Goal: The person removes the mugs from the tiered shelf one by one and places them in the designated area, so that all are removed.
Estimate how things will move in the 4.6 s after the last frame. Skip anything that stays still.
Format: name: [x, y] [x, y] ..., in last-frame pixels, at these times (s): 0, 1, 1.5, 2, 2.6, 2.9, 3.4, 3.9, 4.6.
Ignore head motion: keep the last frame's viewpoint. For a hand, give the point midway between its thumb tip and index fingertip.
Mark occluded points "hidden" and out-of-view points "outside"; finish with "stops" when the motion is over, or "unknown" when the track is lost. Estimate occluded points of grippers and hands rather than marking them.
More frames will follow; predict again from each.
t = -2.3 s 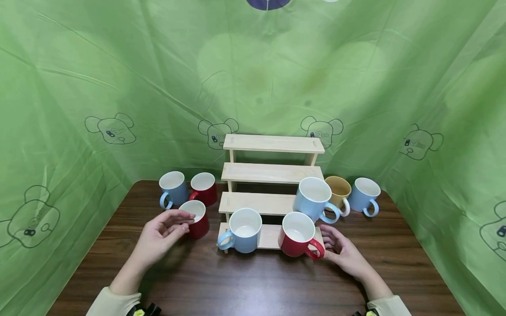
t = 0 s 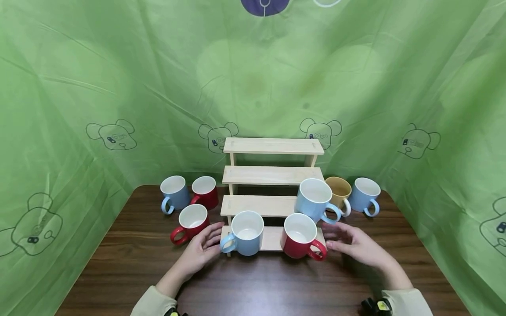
light blue mug: [314, 200] [314, 200] [313, 200] [313, 200] [313, 200] [313, 200] [315, 200] [329, 194] [359, 187]
right hand: [327, 237] [332, 212] [333, 215] [333, 216] [332, 216] [333, 215] [338, 211] [347, 209] [377, 207]

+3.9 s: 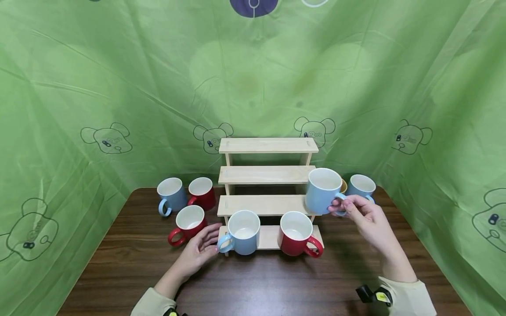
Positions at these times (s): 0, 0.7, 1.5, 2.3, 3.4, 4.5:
light blue mug: [324, 191] [353, 184] [360, 187] [354, 205] [348, 218] [345, 222]
right hand: [341, 206] [371, 203] [374, 208] [366, 227] [359, 239] [355, 242]

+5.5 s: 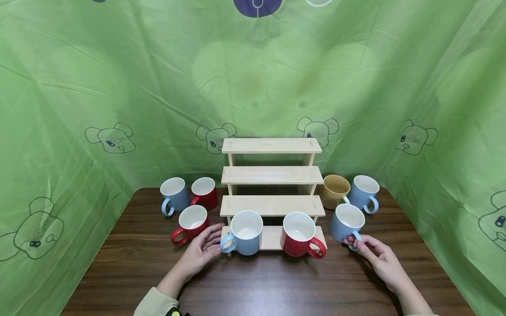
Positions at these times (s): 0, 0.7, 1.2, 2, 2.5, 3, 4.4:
right hand: [357, 246] [357, 246] [360, 240] [334, 238] [318, 251] [315, 251] [314, 244]

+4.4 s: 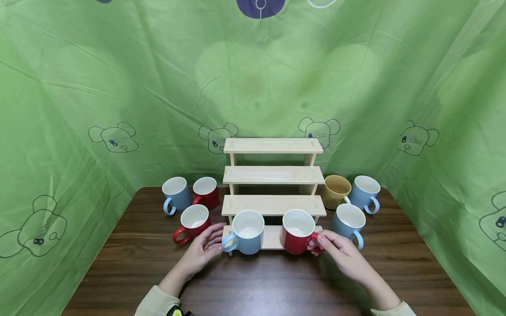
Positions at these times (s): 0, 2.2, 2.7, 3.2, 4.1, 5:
red mug: [298, 232] [315, 219] [342, 207] [364, 199] [393, 200] [394, 216]
right hand: [315, 244] [336, 234] [367, 223] [389, 217] [415, 219] [418, 232]

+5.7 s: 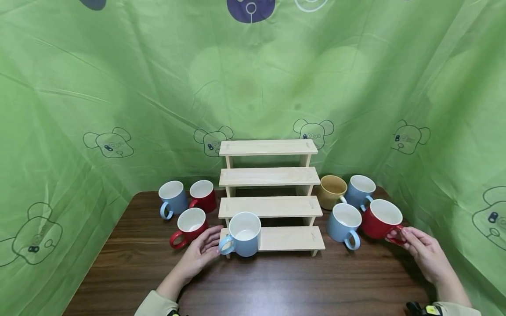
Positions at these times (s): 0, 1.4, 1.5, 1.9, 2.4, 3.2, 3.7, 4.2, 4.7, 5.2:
right hand: [404, 236] [400, 225] [400, 219] [359, 210] [319, 224] [313, 235] stops

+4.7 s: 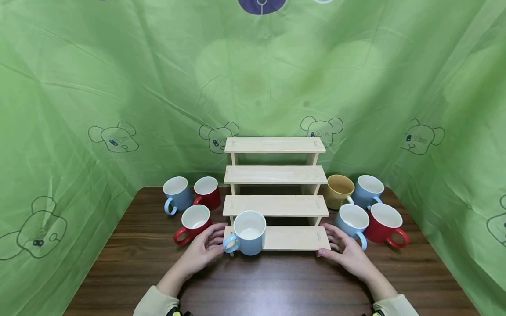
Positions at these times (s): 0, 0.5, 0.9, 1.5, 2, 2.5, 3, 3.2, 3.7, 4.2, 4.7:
light blue mug: [249, 233] [249, 233] [249, 233] [249, 233] [249, 232] [249, 233] [251, 233] [252, 232] [253, 230] [247, 222] [244, 218]
left hand: [224, 238] [223, 233] [226, 232] [229, 241] [234, 248] [234, 247] [235, 247] [235, 246] [236, 246] [231, 241] [226, 239]

